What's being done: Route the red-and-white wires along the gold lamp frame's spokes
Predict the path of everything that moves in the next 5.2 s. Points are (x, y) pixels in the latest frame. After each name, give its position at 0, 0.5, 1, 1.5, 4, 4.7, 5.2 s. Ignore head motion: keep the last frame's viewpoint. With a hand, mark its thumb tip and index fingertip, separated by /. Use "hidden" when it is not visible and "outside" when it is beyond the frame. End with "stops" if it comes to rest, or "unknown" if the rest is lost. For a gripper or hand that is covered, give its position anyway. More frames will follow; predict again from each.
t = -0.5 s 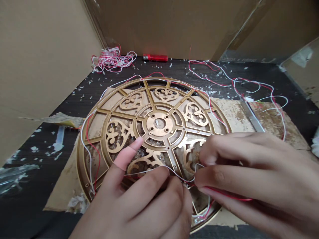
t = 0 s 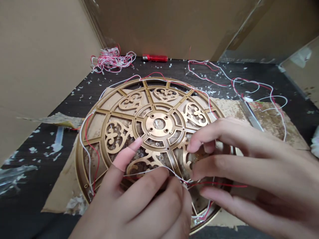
red-and-white wire string: (188, 182) (189, 182) (190, 182) (191, 182) (195, 183) (201, 179) (200, 178)
left hand: (175, 198)/(181, 197) (189, 212)/(187, 197) (175, 199)/(182, 197) (188, 224)/(184, 201) (168, 194)/(183, 192) (173, 204)/(180, 192) (172, 197)/(181, 192)
right hand: (182, 205)/(199, 187) (203, 174)/(204, 190) (229, 139)/(226, 164) (214, 160)/(206, 158) unknown

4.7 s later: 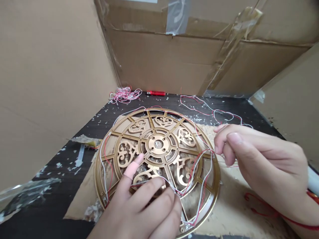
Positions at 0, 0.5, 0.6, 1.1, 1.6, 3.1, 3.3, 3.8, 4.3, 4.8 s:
red-and-white wire string: (188, 186) (189, 186) (189, 186) (185, 188) (178, 191) (178, 189) (178, 189) (190, 177) (190, 185) (191, 188)
left hand: (169, 204)/(177, 202) (170, 203)/(177, 203) (179, 213)/(180, 201) (161, 203)/(183, 197) (181, 221)/(188, 194) (181, 220)/(192, 195) (183, 221)/(192, 193) (183, 221)/(190, 195) (157, 202)/(183, 195) (177, 212)/(188, 191)
right hand: (222, 134)/(234, 170) (221, 138)/(236, 174) (222, 139)/(238, 175) (193, 179)/(193, 186) (183, 191)/(184, 199) (185, 182)/(183, 190) (189, 184)/(192, 198) (209, 197)/(202, 212) (221, 195)/(219, 207) (200, 219)/(218, 205)

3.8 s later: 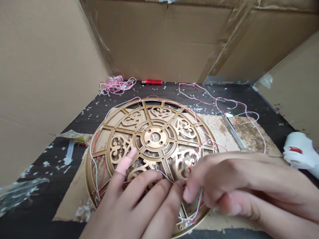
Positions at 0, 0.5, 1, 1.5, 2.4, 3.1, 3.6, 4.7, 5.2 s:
red-and-white wire string: (189, 173) (189, 181) (190, 182) (190, 177) (185, 187) (185, 189) stops
left hand: (183, 217)/(190, 190) (154, 200)/(181, 191) (175, 208)/(187, 186) (183, 222)/(190, 196) (176, 219)/(188, 201) (171, 218)/(187, 200) (171, 218)/(190, 211) (190, 234)/(191, 207) (186, 233)/(191, 213)

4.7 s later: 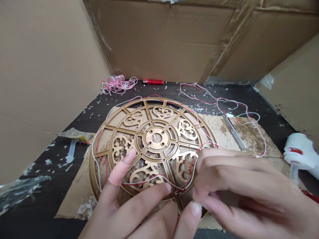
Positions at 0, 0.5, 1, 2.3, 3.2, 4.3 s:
red-and-white wire string: (186, 188) (185, 189) (186, 188) (186, 187) (187, 179) (178, 180)
left hand: (191, 233)/(192, 206) (187, 232)/(192, 212) (184, 224)/(193, 212) (161, 217)/(168, 233) (181, 229)/(191, 215) (119, 206)/(132, 195)
right hand: (191, 234)/(188, 201) (197, 187)/(192, 202) (200, 192)/(197, 213) unknown

